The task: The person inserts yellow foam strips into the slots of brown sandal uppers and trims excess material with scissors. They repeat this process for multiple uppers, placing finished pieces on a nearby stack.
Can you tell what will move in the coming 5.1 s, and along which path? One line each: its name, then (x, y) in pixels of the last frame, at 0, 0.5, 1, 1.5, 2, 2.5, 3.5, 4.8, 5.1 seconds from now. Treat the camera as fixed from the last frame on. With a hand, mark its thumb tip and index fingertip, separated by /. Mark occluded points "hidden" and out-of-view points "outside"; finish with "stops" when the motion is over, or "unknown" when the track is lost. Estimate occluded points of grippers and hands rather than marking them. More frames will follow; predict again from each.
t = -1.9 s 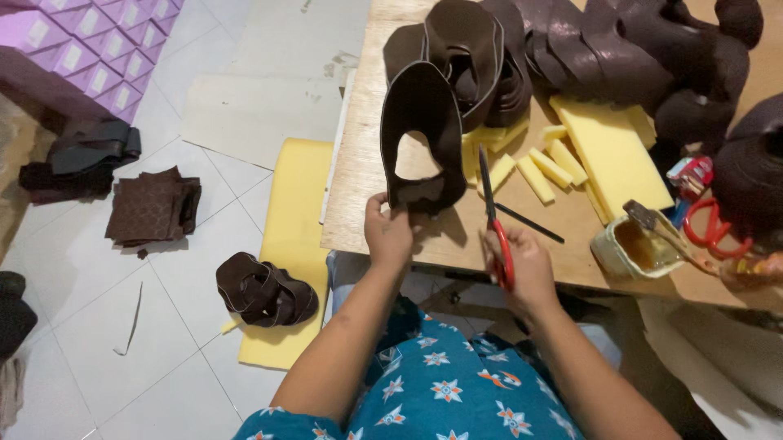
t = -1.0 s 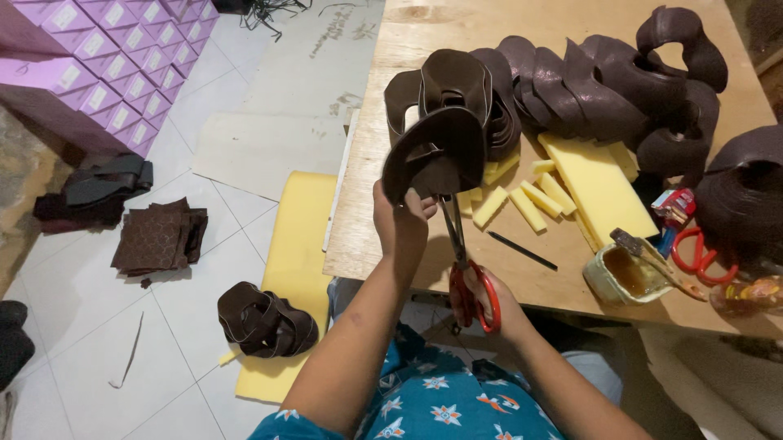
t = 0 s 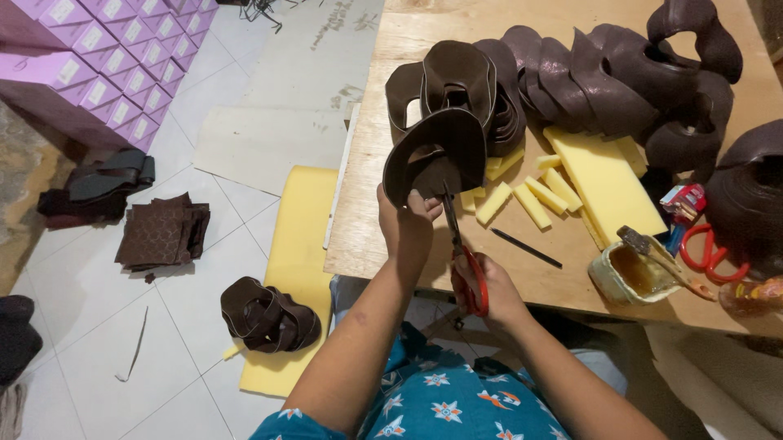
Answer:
brown sandal upper: (434, 154) (398, 140) (396, 162) (379, 206) (381, 202) (372, 225) (377, 248) (385, 256) (384, 252)
red-handled scissors: (460, 247) (461, 253) (477, 247) (457, 236) (442, 231) stops
left hand: (412, 189)/(401, 173) (419, 201)/(406, 187) (394, 218)/(376, 205) (408, 249)/(365, 226) (422, 241)/(416, 217) (446, 241)/(437, 237) (449, 252)/(444, 237) (442, 238)/(434, 233) (445, 237)/(432, 221)
right hand: (460, 256)/(457, 268) (459, 263)/(459, 274) (476, 271)/(499, 260) (460, 256)/(473, 237) (443, 236)/(449, 238) (457, 242)/(456, 247) (467, 243)/(469, 248) (467, 239)/(472, 225) (459, 241)/(467, 222)

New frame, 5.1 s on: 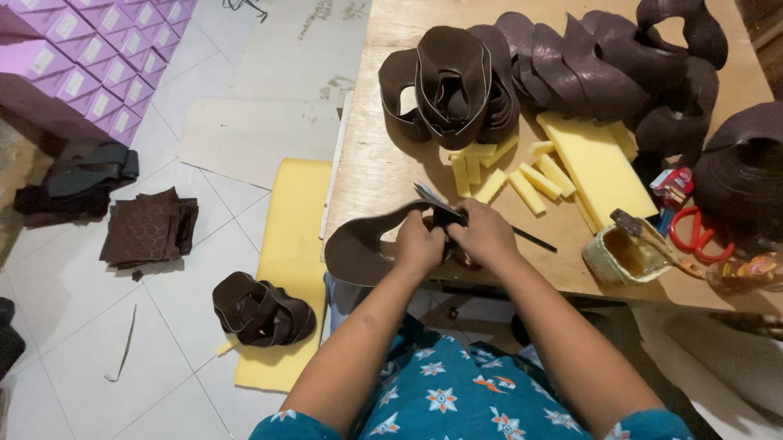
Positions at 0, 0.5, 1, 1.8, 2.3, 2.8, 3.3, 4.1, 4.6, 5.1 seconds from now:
brown sandal upper: (379, 242) (389, 242) (391, 240) (389, 241) (387, 236) (388, 219) (387, 215) (379, 236) (379, 258) (389, 267)
yellow foam strip: (491, 186) (488, 193) (484, 187) (448, 211) (454, 220) (462, 238) (458, 236) (451, 241) (450, 237) (456, 233)
left hand: (440, 226)/(426, 210) (440, 231)/(423, 210) (447, 227)/(434, 216) (445, 219)/(445, 215) (450, 223)/(442, 213) (452, 224)/(457, 214) (452, 214)/(445, 218) (451, 224)/(448, 219) (444, 234)/(440, 243) (451, 237)/(451, 256)
right hand: (453, 230)/(461, 211) (482, 184)/(492, 172) (482, 190)/(496, 176) (455, 216)/(464, 214) (456, 224)/(472, 222) (465, 228)/(468, 227) (458, 231)/(459, 230) (457, 227)/(463, 218) (457, 236)/(465, 225) (465, 232)/(473, 240)

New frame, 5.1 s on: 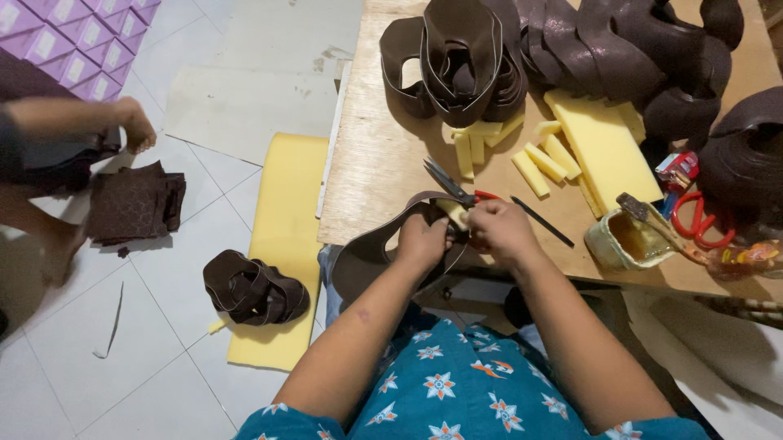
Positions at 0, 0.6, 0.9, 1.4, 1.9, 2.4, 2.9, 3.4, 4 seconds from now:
left hand: (448, 218)/(448, 237) (455, 224)/(450, 224) (451, 227)/(442, 235) (446, 225)/(443, 242) (449, 232)/(436, 242) (452, 235)/(437, 240) (453, 228)/(437, 243) (450, 235)/(436, 248) (444, 237)/(448, 242)
right hand: (463, 213)/(471, 221) (459, 217)/(464, 212) (470, 214)/(469, 223) (465, 217)/(465, 216) (462, 221)/(468, 219) (454, 230)/(468, 237) (464, 230)/(469, 224) (456, 233)/(467, 229) (461, 236)/(469, 197)

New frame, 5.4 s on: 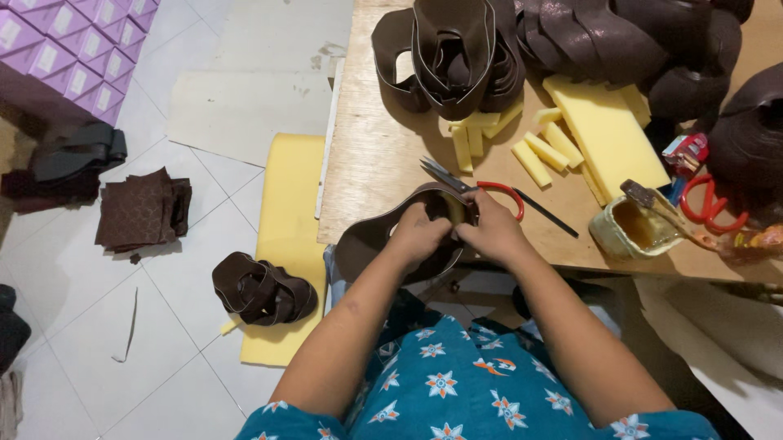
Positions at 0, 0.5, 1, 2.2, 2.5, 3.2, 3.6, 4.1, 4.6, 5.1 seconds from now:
brown sandal upper: (387, 237) (389, 230) (385, 231) (392, 220) (393, 221) (392, 229) (389, 224) (388, 228) (387, 234) (389, 239)
yellow foam strip: (455, 214) (462, 236) (460, 237) hidden hidden hidden hidden hidden hidden hidden
left hand: (447, 223)/(446, 217) (458, 229)/(461, 221) (450, 215)/(452, 212) (450, 207)/(450, 199) (448, 210)/(448, 201) (455, 214)/(455, 203) (445, 209)/(448, 203) (452, 217)/(452, 211) (466, 217)/(457, 213) (450, 222)/(446, 225)
right hand: (459, 229)/(465, 202) (460, 211)/(461, 189) (467, 210)/(467, 198) (458, 204)/(457, 199) (458, 204)/(458, 200) (465, 206)/(466, 184) (452, 207)/(450, 190) (459, 213)/(461, 197) (468, 214)/(469, 198) (465, 225)/(473, 204)

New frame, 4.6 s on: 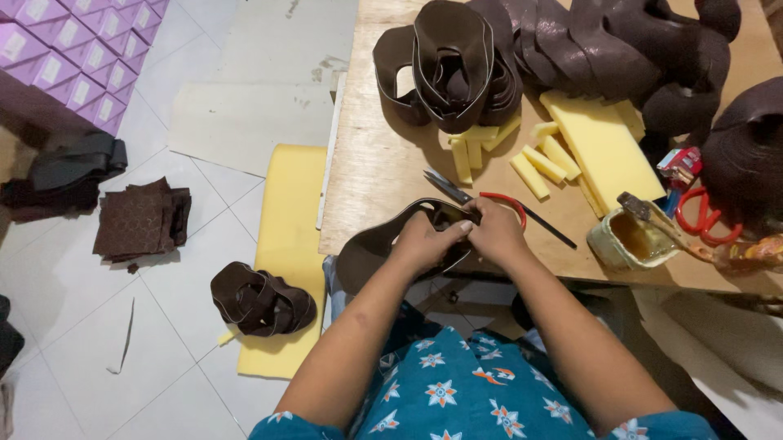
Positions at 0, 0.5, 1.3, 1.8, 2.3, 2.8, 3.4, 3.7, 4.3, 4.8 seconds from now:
left hand: (465, 227)/(456, 224) (449, 233)/(445, 236) (445, 222)/(438, 224) (434, 217)/(426, 220) (438, 220)/(429, 225) (444, 222)/(433, 221) (445, 225)/(435, 220) (445, 231)/(437, 224) (442, 233)/(438, 221) (455, 228)/(453, 218)
right hand: (467, 224)/(468, 209) (464, 235)/(472, 215) (459, 228)/(455, 214) (446, 217)/(449, 209) (447, 226)/(442, 213) (456, 230)/(454, 218) (458, 228)/(463, 219) (462, 227)/(469, 196) (461, 220)/(479, 201) (464, 213)/(473, 215)

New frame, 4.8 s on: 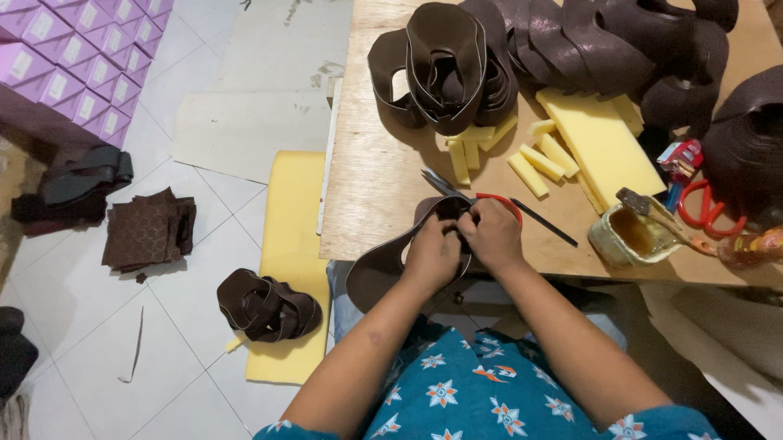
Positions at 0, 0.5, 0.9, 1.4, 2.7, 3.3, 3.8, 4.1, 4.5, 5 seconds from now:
brown sandal upper: (394, 257) (453, 264) (462, 275) (465, 275) (488, 276) stops
left hand: (456, 229)/(454, 219) (443, 201)/(458, 181) (442, 227)/(453, 215) (435, 233)/(446, 215) (435, 223)/(446, 202) (444, 228)/(453, 211) (436, 233)/(451, 205) (448, 231)/(455, 205) (446, 228)/(451, 207) (452, 218)/(454, 208)
right hand: (465, 214)/(474, 215) (472, 202)/(475, 194) (459, 223)/(464, 204) (465, 232)/(452, 212) (482, 221)/(476, 205) (477, 233)/(480, 222) (473, 231)/(475, 219) (474, 233)/(474, 221) (477, 227)/(480, 218) (488, 224)/(488, 211)

